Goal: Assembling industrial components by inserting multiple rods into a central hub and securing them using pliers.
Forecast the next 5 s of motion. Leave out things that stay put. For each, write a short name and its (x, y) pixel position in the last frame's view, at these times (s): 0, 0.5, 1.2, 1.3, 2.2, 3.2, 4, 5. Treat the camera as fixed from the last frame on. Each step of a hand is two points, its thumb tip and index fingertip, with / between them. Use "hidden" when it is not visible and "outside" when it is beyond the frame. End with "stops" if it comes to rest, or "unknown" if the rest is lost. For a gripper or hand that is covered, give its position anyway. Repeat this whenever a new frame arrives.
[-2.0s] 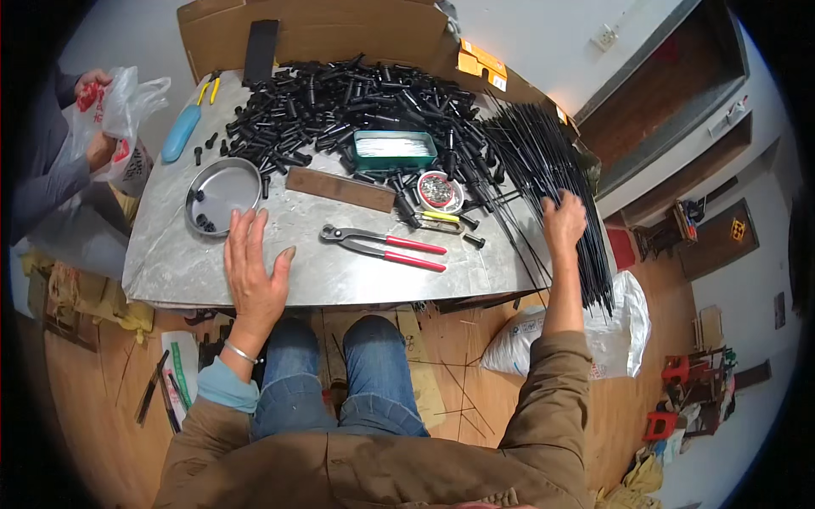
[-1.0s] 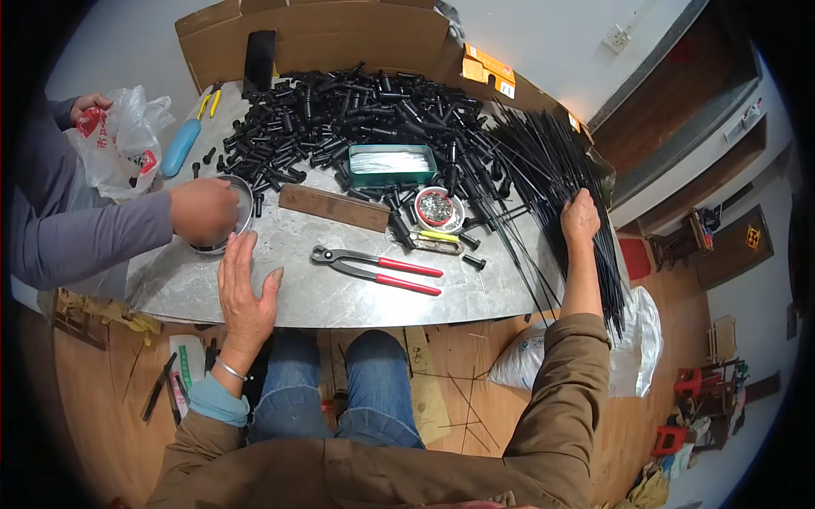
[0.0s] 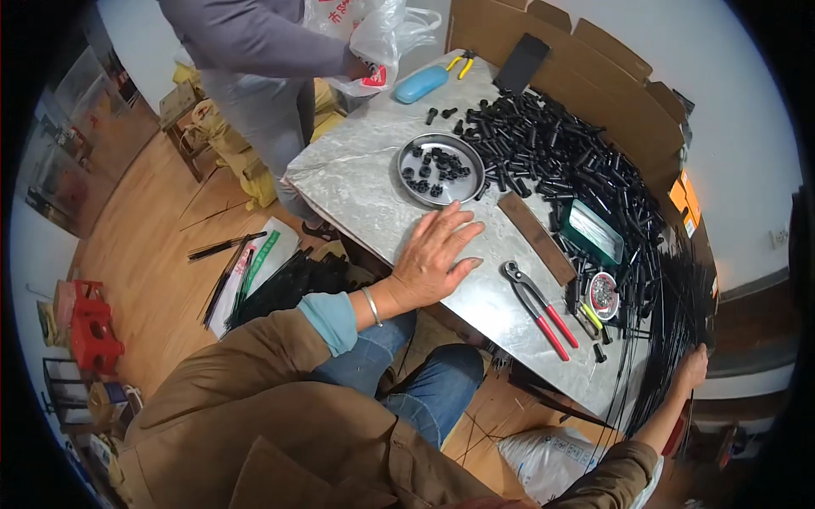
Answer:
left hand: (473, 263)/(481, 226) (368, 57)/(367, 39) (419, 198)/(406, 164) (420, 200)/(408, 166) (417, 205)/(406, 166) (443, 148)/(453, 159) (410, 113)/(422, 124) (401, 99)/(402, 111)
right hand: (694, 346)/(698, 348) (684, 346)/(688, 346) (657, 346)/(673, 352) (667, 351)/(678, 351) (498, 287)/(497, 284) (507, 278)/(501, 277) (513, 275)/(507, 272) (515, 272)/(507, 272)

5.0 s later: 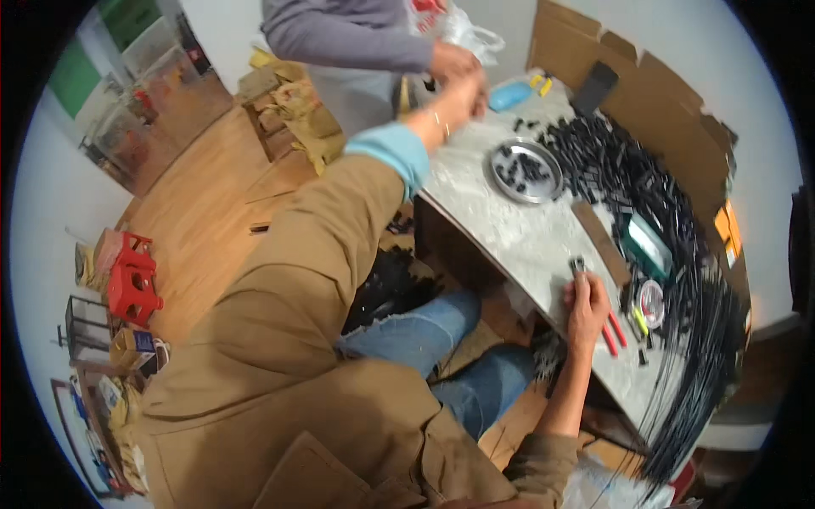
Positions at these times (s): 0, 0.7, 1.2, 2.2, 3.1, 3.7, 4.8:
left hand: (494, 110)/(494, 120) (488, 180)/(486, 181) (492, 180)/(489, 182) (490, 178)/(486, 176) (491, 180)/(487, 180) (487, 175)/(483, 175) (493, 186)/(491, 185)
right hand: (579, 274)/(572, 274) (581, 280)/(575, 279) (581, 280)/(575, 278) (581, 277)/(574, 274) (581, 277)/(574, 275) (554, 195)/(553, 196) (513, 190)/(518, 157)

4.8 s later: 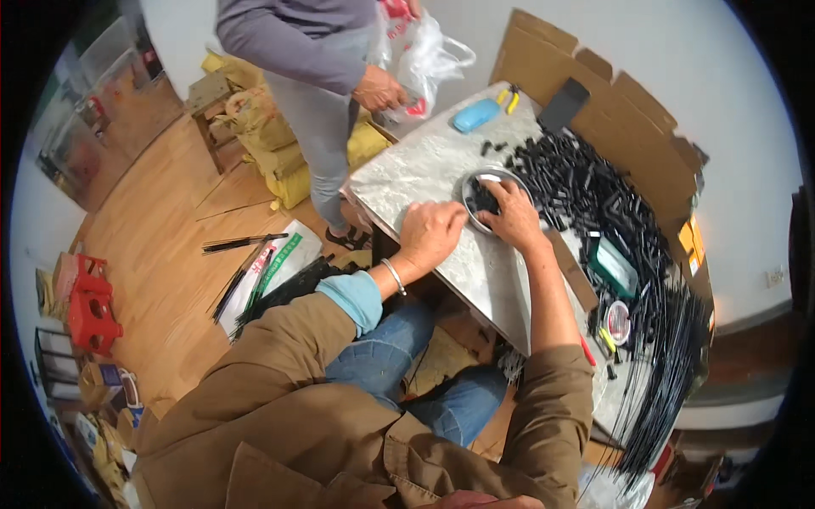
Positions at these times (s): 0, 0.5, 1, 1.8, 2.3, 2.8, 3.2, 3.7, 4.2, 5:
handful of black plastic hubs: (484, 197) (482, 206) (487, 199) (543, 195) (531, 201) (510, 207) hidden hidden hidden hidden
right hand: (482, 219)/(487, 184) (477, 216)/(484, 200) (481, 209)/(485, 194) (550, 183)/(535, 181) (540, 174)/(529, 185) (507, 193)/(515, 188) (517, 207)/(520, 204) (497, 204)/(498, 198) (500, 197)/(506, 194) (488, 185)/(496, 175)

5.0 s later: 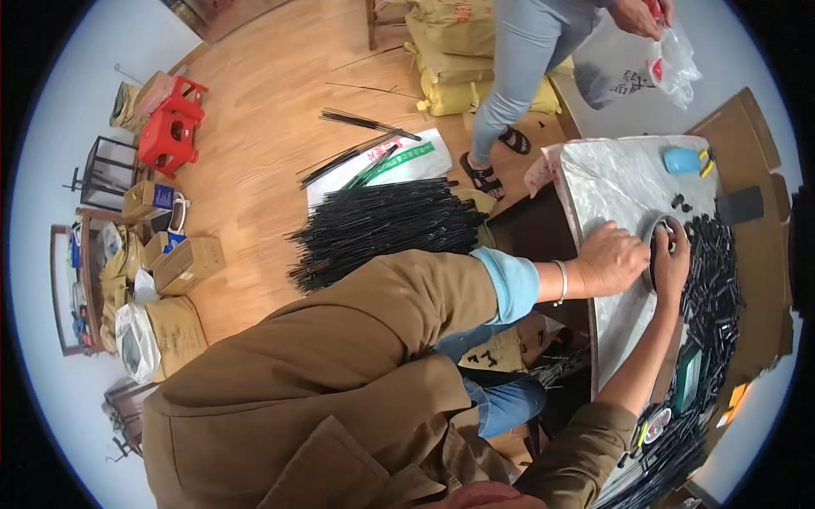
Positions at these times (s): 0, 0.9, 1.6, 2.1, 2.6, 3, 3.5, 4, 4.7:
left hand: (642, 262)/(634, 260) (640, 262)/(634, 262) (387, 189)/(383, 192) (469, 244)/(470, 244) (642, 267)/(658, 248) (646, 252)/(662, 240) (624, 319)/(646, 313) (393, 221)/(383, 215) (423, 270)/(418, 270)
right hand: (660, 229)/(669, 221) (658, 240)/(669, 229) (662, 241)/(666, 223) (659, 243)/(664, 235) (661, 280)/(678, 264) (669, 257)/(676, 250) (654, 464)/(663, 471) (640, 483)/(643, 488) (654, 488)/(646, 495)

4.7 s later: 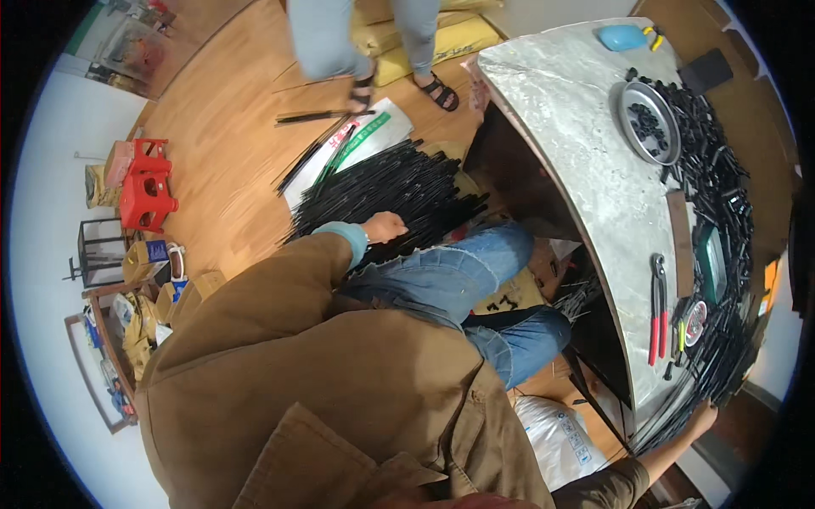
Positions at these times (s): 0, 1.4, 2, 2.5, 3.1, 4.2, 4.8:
bundle of thin black rods: (708, 397) (709, 264) hidden hidden (742, 220) (744, 216) (773, 241)
left hand: (406, 231)/(402, 234) (738, 315)/(726, 313) unknown
right hand: (711, 395)/(706, 405) (644, 342)/(650, 331) (735, 244)/(713, 226) (740, 279)/(710, 248) (669, 343)/(656, 318) (742, 365)/(737, 345) (762, 272)/(744, 255)

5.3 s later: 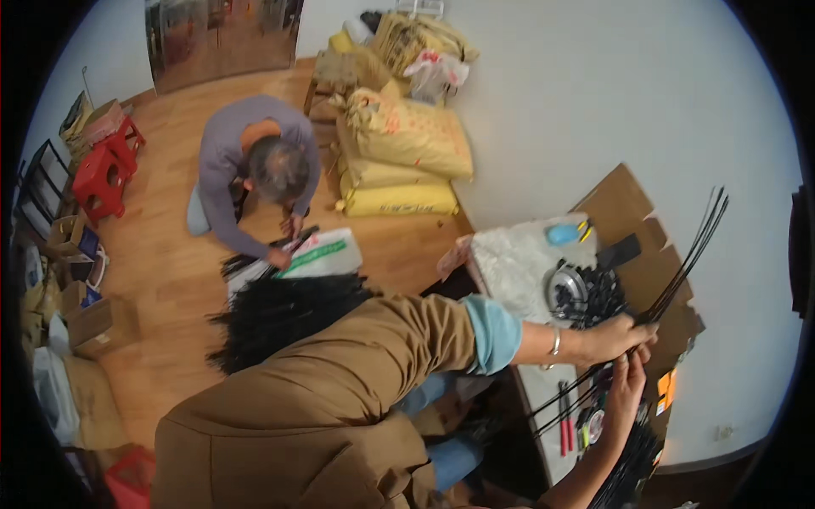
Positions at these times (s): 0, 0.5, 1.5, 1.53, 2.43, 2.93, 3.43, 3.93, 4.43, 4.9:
bundle of thin black rods: (637, 328) (611, 336) (620, 371) (620, 371) (616, 413) (618, 411) (615, 411) (626, 399) (613, 369) (620, 377)
small bunch of thin black rods: (592, 471) (592, 471) (588, 462) (588, 462) (654, 442) (659, 436) (641, 419) (631, 412) hidden hidden
left hand: (655, 328)/(648, 351) (639, 319)/(639, 328) (639, 370)/(642, 367) (639, 371)/(642, 368) (631, 422)/(628, 421) (636, 408)/(629, 416) (640, 406)/(633, 416) (644, 401)/(641, 405) (632, 375)/(635, 373) (627, 392)/(629, 394)
right hand: (623, 351)/(617, 344) (577, 374)/(563, 376) (583, 472)/(583, 478) (580, 473)/(581, 478) (666, 434)/(659, 436) (670, 430)/(661, 433) (640, 420)/(633, 422) (617, 420)/(614, 424) (551, 425)/(566, 418) (559, 440)/(570, 437)

